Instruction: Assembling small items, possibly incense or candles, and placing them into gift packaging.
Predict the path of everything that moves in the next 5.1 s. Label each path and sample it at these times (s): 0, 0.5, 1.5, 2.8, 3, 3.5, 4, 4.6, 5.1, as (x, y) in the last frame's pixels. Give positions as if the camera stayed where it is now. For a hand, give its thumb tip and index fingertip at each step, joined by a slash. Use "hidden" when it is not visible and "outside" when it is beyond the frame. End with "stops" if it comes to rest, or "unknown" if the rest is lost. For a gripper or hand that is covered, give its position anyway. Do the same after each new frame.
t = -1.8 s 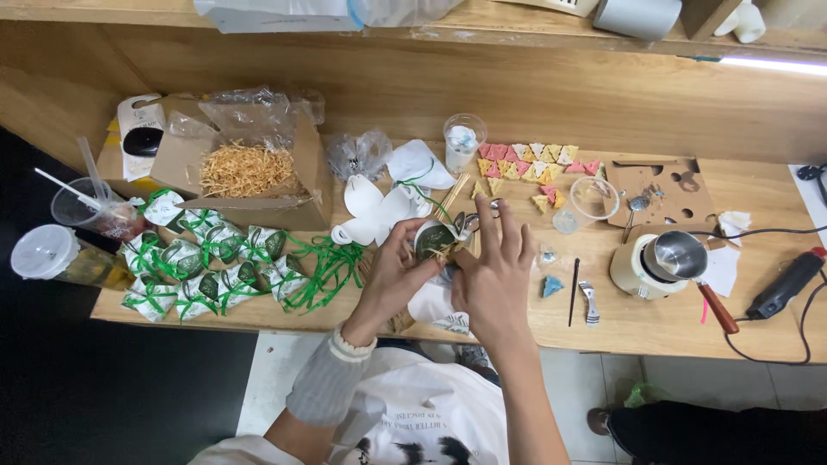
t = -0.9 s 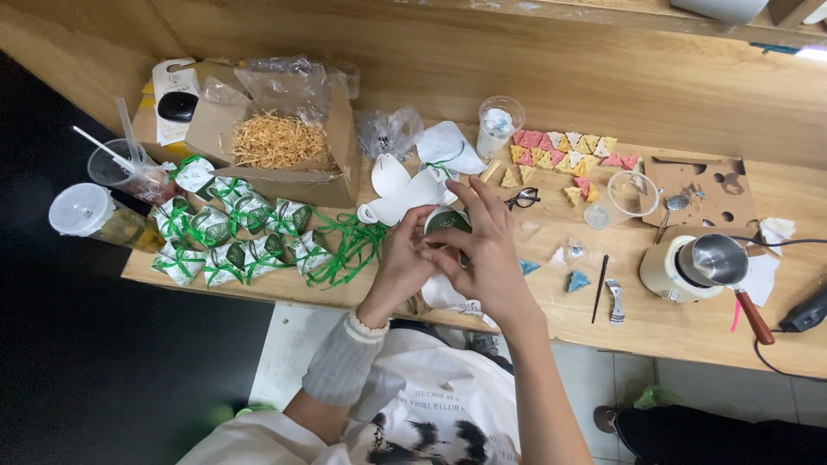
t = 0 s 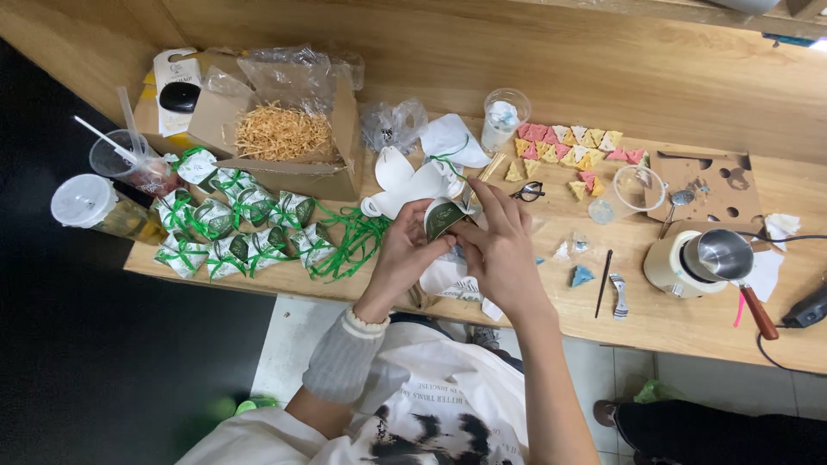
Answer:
green and white paper gift box: (445, 222) (450, 225) (446, 234) (409, 237) (411, 238) (380, 235) stops
clump of shredded paper filler: hidden hidden hidden hidden hidden hidden hidden (271, 110) (253, 89)
left hand: (452, 241)/(438, 204) (448, 233)/(433, 196) (456, 263)/(441, 210) (420, 252)/(393, 214) (420, 254)/(399, 215) (367, 235)/(360, 193) (319, 153)/(321, 143) (266, 109)/(275, 99) (238, 87)/(244, 90)
right hand: (463, 245)/(453, 225) (484, 275)/(484, 273) (460, 241)/(461, 231) (485, 224)/(496, 241) (476, 231)/(485, 239) (457, 230)/(466, 235) (403, 211)/(408, 218) (286, 122)/(270, 86) (350, 129)/(353, 124)

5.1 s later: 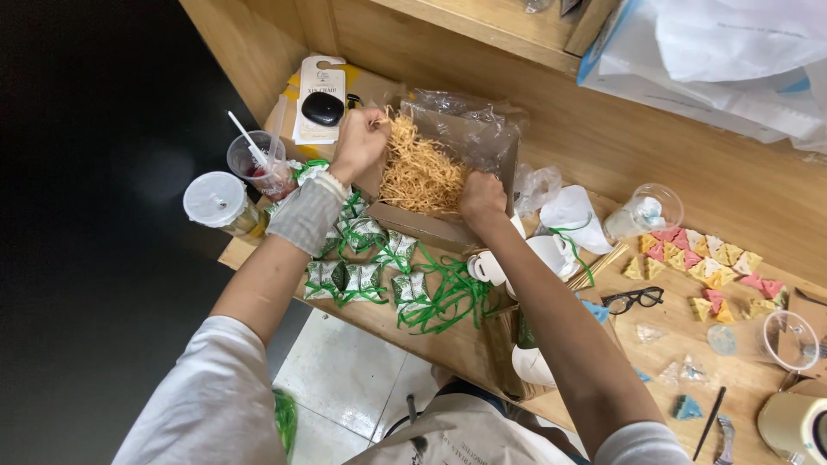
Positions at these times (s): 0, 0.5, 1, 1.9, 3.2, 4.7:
clump of shredded paper filler: (398, 132) (429, 162) (427, 167) (449, 160) hidden (576, 373)
left hand: (385, 127)/(388, 130) (434, 141)/(436, 130) (415, 149)/(434, 146) (451, 151)/(449, 146) (548, 310)/(603, 313) (565, 327)/(595, 327)
right hand: (473, 188)/(475, 182) (426, 165)/(431, 147) (416, 190)/(428, 170) (482, 165)/(483, 147) (561, 363)/(552, 340) (585, 397)/(592, 361)

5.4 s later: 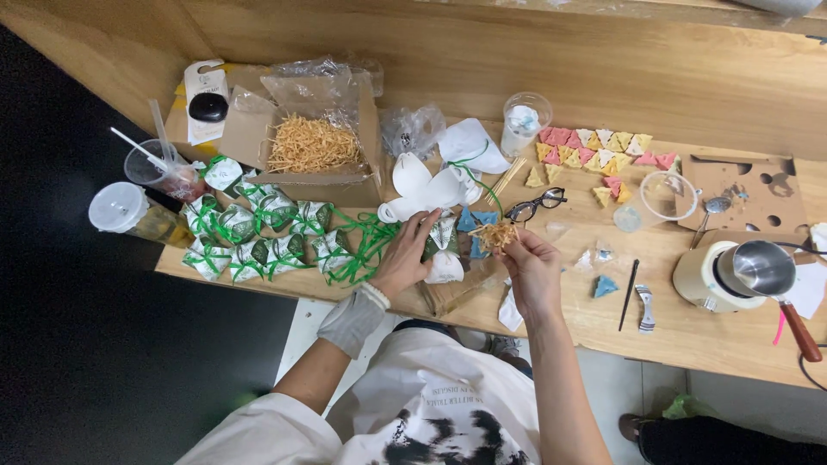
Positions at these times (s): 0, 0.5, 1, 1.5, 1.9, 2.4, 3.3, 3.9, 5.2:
green and white paper gift box: (441, 240) (450, 232) (464, 229) (492, 248) (495, 243) (435, 238) (463, 238) (471, 239) (474, 232)
clump of shredded paper filler: (495, 235) (472, 236) (472, 253) (497, 253) (499, 249) (434, 239) (466, 240) (473, 239) (481, 235)
thin wooden stick: hidden hidden hidden hidden hidden (539, 241) (610, 226) (559, 277) (564, 261)
left hand: (435, 259)/(435, 205) (448, 242)/(452, 201) (476, 236)/(475, 199) (492, 272)/(497, 209) (477, 256)/(490, 206) (426, 246)/(428, 207) (457, 248)/(452, 203) (462, 241)/(459, 198) (470, 235)/(459, 191)
right hand: (509, 237)/(503, 231) (490, 242)/(495, 233) (487, 288)/(486, 275) (495, 279)/(500, 270) (534, 281)/(523, 262) (589, 226)/(590, 220) (605, 227)/(598, 225) (529, 269)/(528, 259) (559, 261)/(550, 257)

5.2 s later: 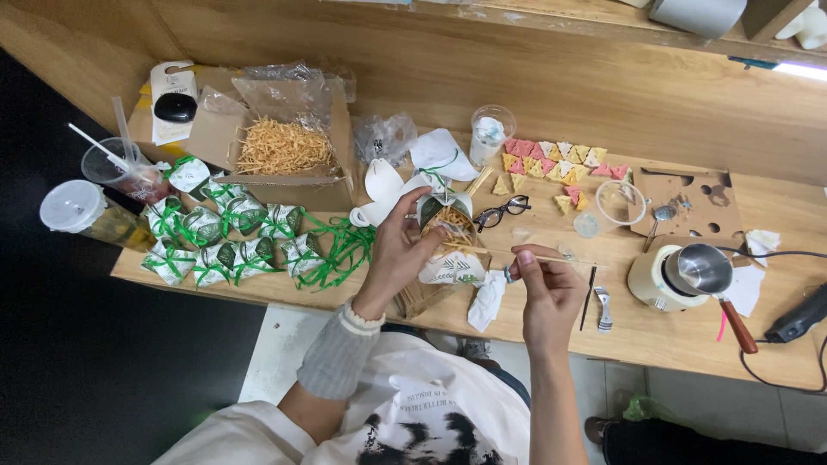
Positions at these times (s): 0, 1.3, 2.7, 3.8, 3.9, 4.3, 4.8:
green and white paper gift box: (447, 227) (447, 226) (451, 235) (452, 233) (449, 232) (443, 230) (429, 224)
clump of shredded paper filler: (454, 231) (454, 230) (456, 236) (457, 237) (453, 235) (445, 230) (435, 227)
thin wooden stick: (530, 254) (534, 269) (528, 260) (505, 267) (504, 267) (537, 277) (527, 259)
left hand: (443, 231)/(433, 189) (447, 233)/(433, 186) (449, 245)/(438, 194) (449, 247)/(443, 198) (444, 245)/(438, 198) (437, 236)/(425, 194) (426, 233)/(414, 189)
right hand: (525, 254)/(517, 251) (516, 265)/(516, 260) (505, 256)/(504, 248) (484, 249)/(482, 239) (484, 249)/(480, 237) (507, 264)/(508, 257) (520, 259)/(518, 251)

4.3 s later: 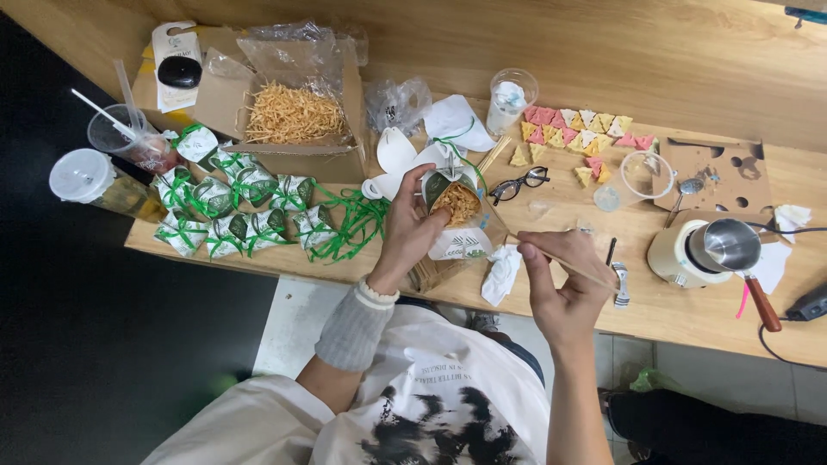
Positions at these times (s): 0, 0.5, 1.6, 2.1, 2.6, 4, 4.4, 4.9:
green and white paper gift box: (454, 204) (439, 198) (436, 217) (444, 217) (455, 221) (408, 227) (418, 218) (416, 221)
clump of shredded paper filler: (456, 204) (445, 200) (440, 221) (448, 222) hidden hidden hidden hidden
thin wooden stick: (556, 257) (544, 237) (485, 235) (489, 210) stops
left hand: (447, 211)/(435, 165) (436, 207)/(423, 160) (433, 225)/(420, 183) (433, 210)/(427, 184) (454, 230)/(431, 199) (402, 216)/(409, 202) (413, 208)/(406, 197) (349, 227)/(348, 218)
right hand: (524, 243)/(525, 235) (536, 237)/(534, 228) (493, 277)/(492, 222) (454, 281)/(506, 216) (452, 261)/(515, 213) (442, 241)/(443, 220) (471, 231)/(469, 222) (467, 227)/(471, 230)

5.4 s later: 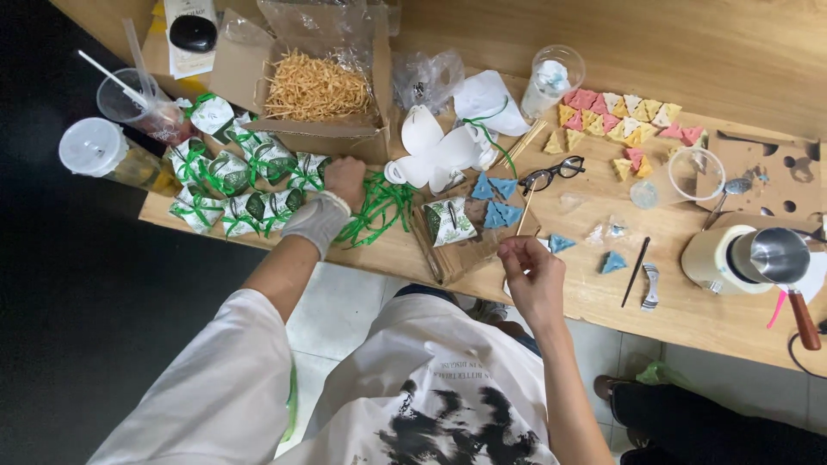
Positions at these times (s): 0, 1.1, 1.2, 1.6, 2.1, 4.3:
green ribbon: hidden (398, 170) (397, 170) (373, 154) (528, 156) (562, 174)
left hand: (353, 189)/(354, 180) (380, 174)/(383, 158) (375, 173)/(377, 157) (331, 167)/(327, 155) (515, 176)/(511, 166) (249, 34)/outside
right hand: (503, 249)/(503, 248) (417, 180)/(418, 177) (416, 179)/(419, 178) (416, 154)/(420, 156) (548, 172)/(548, 170) (598, 210)/(602, 198)

